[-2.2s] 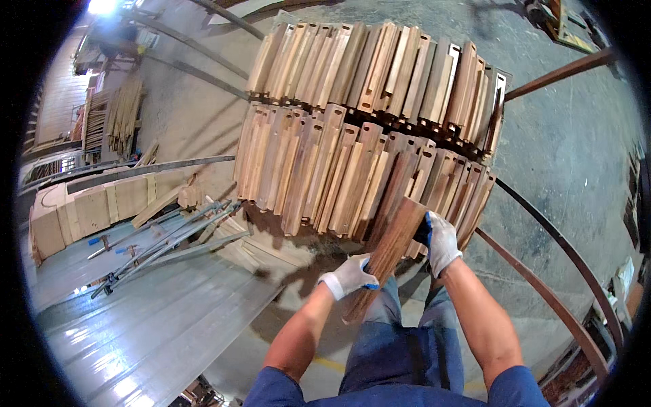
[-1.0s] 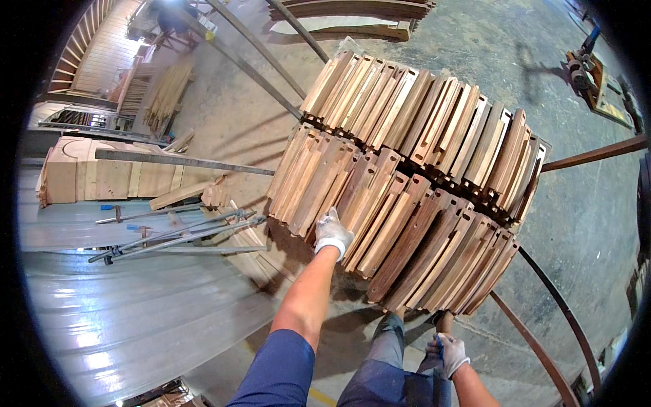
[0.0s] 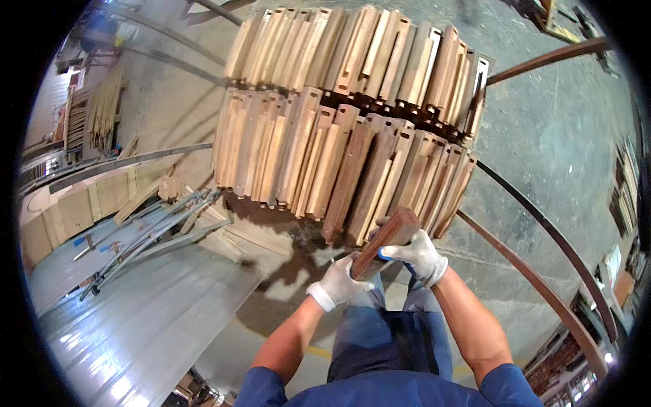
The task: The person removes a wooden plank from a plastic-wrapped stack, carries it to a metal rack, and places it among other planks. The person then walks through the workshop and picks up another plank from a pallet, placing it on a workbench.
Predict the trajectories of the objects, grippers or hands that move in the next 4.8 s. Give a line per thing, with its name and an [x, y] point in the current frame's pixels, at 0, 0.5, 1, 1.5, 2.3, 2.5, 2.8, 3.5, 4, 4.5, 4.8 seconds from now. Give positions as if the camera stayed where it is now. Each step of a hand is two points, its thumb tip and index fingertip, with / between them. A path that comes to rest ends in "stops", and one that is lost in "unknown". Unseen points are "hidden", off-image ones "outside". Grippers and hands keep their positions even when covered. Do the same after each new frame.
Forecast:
dark brown wooden plank: [348, 179] [348, 179] [348, 179] [348, 179] [348, 179] [348, 179] [348, 179] [352, 181] [370, 257] [367, 265] [363, 266]
brown wooden plank with pale edge: [380, 249] [367, 248] [356, 246] [349, 244] [329, 193] [322, 170] [315, 157] [314, 167] stops
left hand: [374, 287]/[362, 259] [363, 267]/[351, 242] [346, 264]/[344, 232] [336, 259]/[340, 229] [330, 230]/[309, 207] [328, 202]/[304, 183] [320, 180]/[306, 168] [349, 216]/[332, 194] [354, 285]/[360, 261] [358, 285]/[364, 270] [358, 278]/[362, 272]
right hand: [384, 250]/[382, 228] [408, 231]/[412, 213] [423, 224]/[418, 212] [422, 216]/[412, 216] [410, 228]/[408, 239] [407, 248]/[406, 256] [408, 255]/[407, 262] [411, 246]/[407, 250] [397, 224]/[402, 202] [408, 228]/[409, 214] [415, 225]/[410, 219]

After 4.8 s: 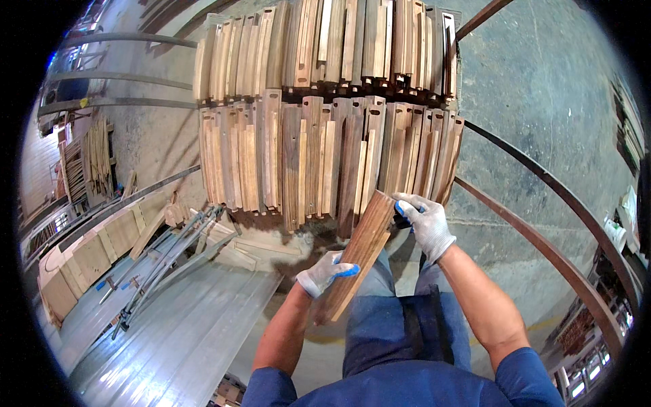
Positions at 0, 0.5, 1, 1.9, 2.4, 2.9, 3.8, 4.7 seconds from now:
dark brown wooden plank: [356, 256] [358, 253] [328, 171] [320, 164] stops
reddish-brown wooden plank: [395, 158] [395, 158] [395, 158] [395, 158] [400, 153] [398, 199] [364, 230] [402, 206]
left hand: [355, 269]/[360, 261] [355, 259]/[359, 257] [338, 187]/[310, 173] [342, 203]/[317, 189] [400, 208]/[386, 194] [415, 217]/[390, 190] [386, 224]/[369, 200] [416, 230]/[388, 200]
right hand: [401, 205]/[396, 198] [406, 200]/[400, 198] [417, 212]/[417, 211] [424, 169]/[443, 169] [393, 157]/[406, 155] [409, 223]/[408, 216] [432, 189]/[423, 177] [434, 183]/[429, 179]

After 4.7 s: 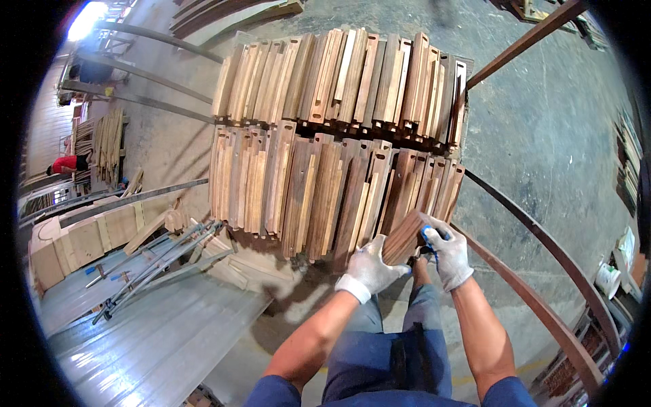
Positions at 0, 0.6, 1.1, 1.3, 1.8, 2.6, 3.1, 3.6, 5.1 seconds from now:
reddish-brown wooden plank: [395, 247] [398, 224] [393, 200] stops
light reddish wooden plank: [415, 78] [415, 78] [415, 78] [415, 78] [417, 79] [397, 147] [382, 246] [396, 248] [392, 247]
left hand: [406, 271]/[382, 240] [409, 218]/[391, 211] [358, 277]/[352, 272] [354, 300]/[346, 296] [360, 309]/[348, 300] [361, 241]/[352, 227] [399, 264]/[387, 237] [402, 274]/[388, 249] [397, 227]/[397, 226]
right hand: [427, 228]/[423, 224] [384, 260]/[399, 246] [383, 227]/[396, 219] [396, 220]/[405, 216] [421, 123]/[431, 120] [419, 218]/[413, 215] [409, 284]/[409, 269] [415, 233]/[420, 213] [386, 314]/[390, 303]

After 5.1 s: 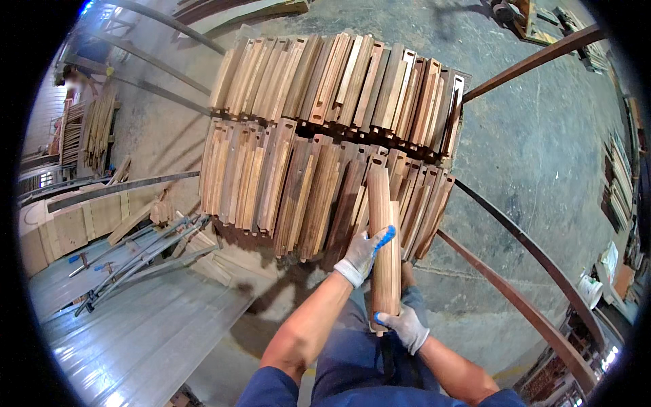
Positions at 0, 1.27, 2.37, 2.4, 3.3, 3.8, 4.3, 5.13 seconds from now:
light reddish wooden plank: [384, 249] [417, 94] [417, 94] [417, 94] hidden hidden hidden hidden
left hand: [391, 231]/[389, 230] [327, 329]/[326, 328] [340, 301]/[338, 295] [338, 303]/[337, 297] [338, 311]/[337, 308] [376, 326]/[368, 317] [395, 320]/[392, 317] [380, 330]/[373, 319]
right hand: [377, 314]/[380, 304] [406, 176]/[404, 171] [451, 346]/[455, 344] [447, 349]/[452, 346] [443, 357]/[441, 354] [451, 370]/[445, 372] [436, 372]/[431, 372] [428, 379]/[427, 376]

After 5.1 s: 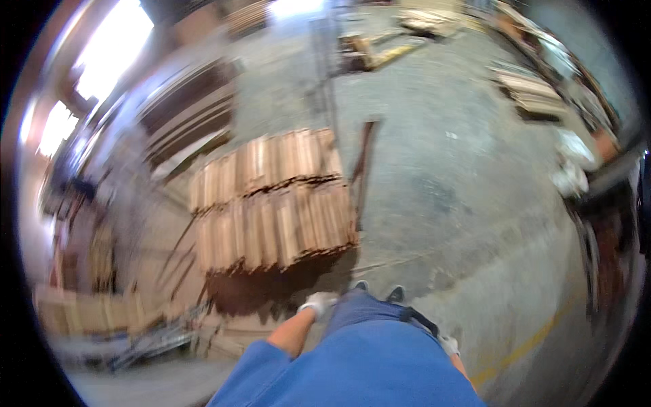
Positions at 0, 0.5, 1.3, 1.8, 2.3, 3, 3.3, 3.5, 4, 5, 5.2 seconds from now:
left hand: [339, 301]/[335, 300] [343, 315]/[340, 316] [346, 313]/[342, 315] [346, 311]/[342, 311] [343, 299]/[339, 301] [349, 297]/[344, 296] [383, 296]/[375, 294] [413, 293]/[407, 288] [439, 296]/[432, 292] [517, 279]/[511, 277] [517, 291]/[507, 288]
right hand: [434, 336]/[435, 338] [445, 299]/[445, 299] [447, 307]/[451, 303] [444, 312]/[445, 312] [435, 341]/[435, 342] [420, 357]/[421, 358] [447, 351]/[444, 352] [462, 355]/[457, 357] [439, 377]/[437, 379] [509, 356]/[507, 359] [525, 360]/[519, 362]

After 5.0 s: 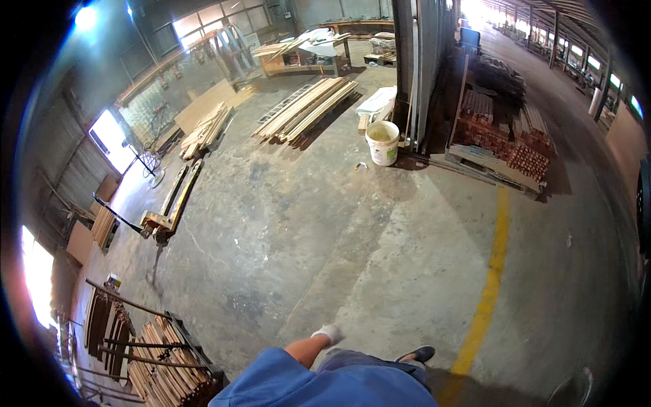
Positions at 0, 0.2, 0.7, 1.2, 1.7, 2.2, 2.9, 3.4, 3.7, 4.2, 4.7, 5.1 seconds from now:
left hand: [343, 337]/[341, 336] [359, 344]/[349, 346] [410, 328]/[403, 330] [466, 269]/[459, 272] [483, 264]/[474, 267] [524, 249]/[516, 251] [551, 210]/[545, 213] [548, 217]/[545, 221] [564, 215]/[558, 219] [562, 193]/[558, 198] [555, 160]/[553, 164] [570, 189]/[568, 194]
right hand: [420, 397]/[427, 396] [459, 380]/[457, 382] [490, 349]/[487, 354] [511, 335]/[510, 340] [528, 329]/[527, 333] [575, 276]/[572, 278] [580, 269]/[578, 275] [582, 255]/[582, 260] [591, 235]/[592, 237] [588, 214]/[587, 216] [577, 175]/[577, 176] [574, 153]/[575, 154]

